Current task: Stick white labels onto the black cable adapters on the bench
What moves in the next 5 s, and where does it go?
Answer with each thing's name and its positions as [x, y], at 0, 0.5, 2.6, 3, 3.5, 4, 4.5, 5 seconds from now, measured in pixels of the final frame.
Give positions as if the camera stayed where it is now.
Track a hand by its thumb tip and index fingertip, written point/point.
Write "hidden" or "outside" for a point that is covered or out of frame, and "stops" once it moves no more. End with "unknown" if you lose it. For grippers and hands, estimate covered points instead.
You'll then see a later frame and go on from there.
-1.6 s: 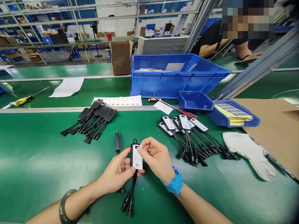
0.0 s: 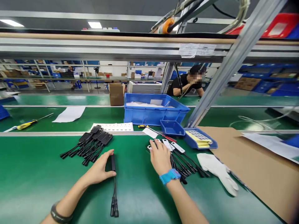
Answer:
black cable adapter: [113, 162] [106, 139] hidden hidden hidden hidden hidden hidden
white label sheet: [114, 127] [114, 127] [109, 156] [127, 220] outside [126, 217] [122, 215] [122, 215]
left hand: [114, 172]/[114, 150] [114, 157]/[119, 143] [107, 168]/[107, 168] [117, 223]/[114, 223] [118, 222]/outside [132, 219]/[125, 218] [140, 214]/[133, 214] [139, 211]/[132, 214]
right hand: [152, 149]/[148, 142] [131, 164]/[125, 159] [121, 212]/[112, 200] outside outside [146, 220]/outside [158, 215]/[157, 217] [155, 212]/[159, 213]

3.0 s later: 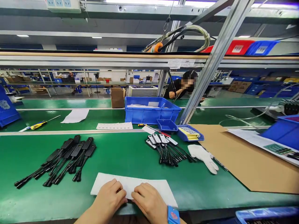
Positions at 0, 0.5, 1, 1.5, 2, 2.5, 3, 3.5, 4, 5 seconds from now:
white label sheet: [133, 188] [132, 190] [132, 187] [128, 188] [128, 187] [135, 189] [136, 188] [135, 187] [135, 187] [136, 172]
left hand: [125, 196]/[123, 197] [126, 194]/[124, 198] [136, 192]/[131, 192] [143, 189]/[137, 191] [142, 186]/[136, 190] [125, 194]/[121, 195] [119, 196]/[116, 195] [106, 187]/[104, 195] [109, 191]/[109, 192] [105, 172]/[105, 158]
right hand: [133, 196]/[134, 200] [138, 197]/[136, 202] [147, 192]/[147, 197] [157, 189]/[156, 191] [154, 188]/[157, 188] [154, 187]/[158, 189] [154, 184]/[160, 187] [154, 185]/[161, 188] [154, 184]/[160, 187] [163, 165]/[162, 165]

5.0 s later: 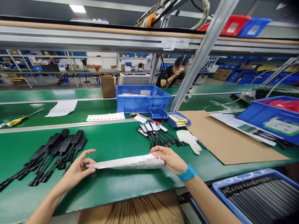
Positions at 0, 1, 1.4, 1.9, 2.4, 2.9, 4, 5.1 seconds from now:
white label sheet: [127, 163] [108, 133] [108, 133] [108, 133] [108, 133] [108, 133] [108, 133] [113, 138]
black cable adapter: hidden [70, 144] [103, 136] [121, 152] [123, 155] [123, 155] [118, 151] [142, 138]
white label: hidden [144, 139] [122, 138] [123, 150] [123, 153] [124, 154] [118, 150] [141, 137]
left hand: [96, 167]/[96, 152] [79, 142]/[75, 141] [106, 137]/[104, 137] [122, 155]/[120, 147] [124, 154]/[123, 148] [124, 154]/[123, 148] [117, 146]/[119, 144] [110, 147]/[113, 140]
right hand: [153, 153]/[152, 153] [150, 138]/[151, 139] [127, 132]/[127, 133] [123, 139]/[125, 141] [123, 142]/[124, 145] [123, 143]/[125, 146] [119, 148]/[117, 137] [132, 123]/[132, 124]

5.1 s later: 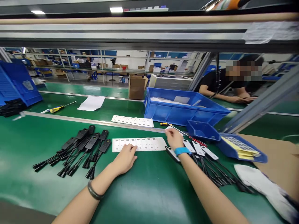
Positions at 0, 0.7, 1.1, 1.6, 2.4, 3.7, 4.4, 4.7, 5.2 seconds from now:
white label sheet: [139, 144] [137, 140] stops
black cable adapter: [105, 146] [105, 146] [105, 145] [138, 154] [149, 164] [145, 161] [162, 145] hidden hidden
white label: hidden [157, 133] [154, 142] [155, 153] [151, 163] [145, 160] [161, 144] hidden hidden
left hand: [135, 155]/[139, 147] [129, 153]/[136, 146] [106, 145]/[104, 144] [142, 156]/[140, 154] [154, 174]/[150, 163] [143, 157]/[146, 158] [140, 154]/[139, 144] [133, 153]/[135, 145] [127, 147]/[130, 143]
right hand: [165, 132]/[162, 132] [163, 131]/[163, 132] [162, 141]/[162, 143] [163, 148]/[162, 151] [152, 155]/[153, 158] [140, 170]/[142, 149] [164, 153]/[161, 139] [162, 140]/[157, 136] [161, 130]/[160, 132]

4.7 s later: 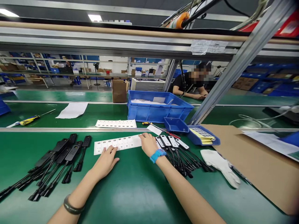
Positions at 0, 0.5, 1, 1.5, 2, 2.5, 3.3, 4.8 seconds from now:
black cable adapter: [87, 141] [87, 141] [97, 139] [125, 163] [133, 165] [134, 167] [128, 164] [155, 152]
white label: hidden [137, 133] [135, 152] [137, 161] [133, 167] [134, 167] [128, 164] [156, 151]
left hand: [118, 158]/[119, 149] [112, 153]/[115, 148] [97, 144]/[92, 133] [133, 168]/[126, 161] [137, 173]/[132, 162] [137, 172]/[134, 162] [125, 161]/[129, 160] [115, 159]/[112, 151]
right hand: [144, 141]/[139, 137] [141, 132]/[141, 133] [141, 149]/[141, 150] [139, 152]/[140, 153] [136, 156]/[137, 158] [136, 156]/[137, 160] [124, 175]/[127, 152] [128, 138]/[128, 139]

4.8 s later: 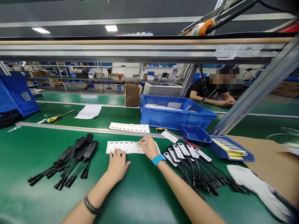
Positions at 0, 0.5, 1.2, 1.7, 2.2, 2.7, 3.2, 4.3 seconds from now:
black cable adapter: [89, 151] [85, 152] [132, 163] [144, 172] [146, 171] [146, 172] [146, 173] [140, 168]
white label: [140, 146] [150, 155] [151, 161] [149, 168] [149, 168] [147, 172] [148, 172] [141, 167]
left hand: [128, 161]/[125, 153] [93, 150]/[90, 147] [135, 155]/[138, 163] [149, 185]/[145, 164] [148, 183]/[145, 163] [150, 182]/[146, 164] [150, 181]/[144, 164] [144, 166]/[144, 161]
right hand: [142, 141]/[141, 143] [157, 152]/[157, 154] [157, 154]/[157, 157] [150, 159]/[151, 160] [151, 159]/[151, 161] [148, 163]/[148, 163] [148, 163]/[148, 164] [143, 166]/[140, 154]

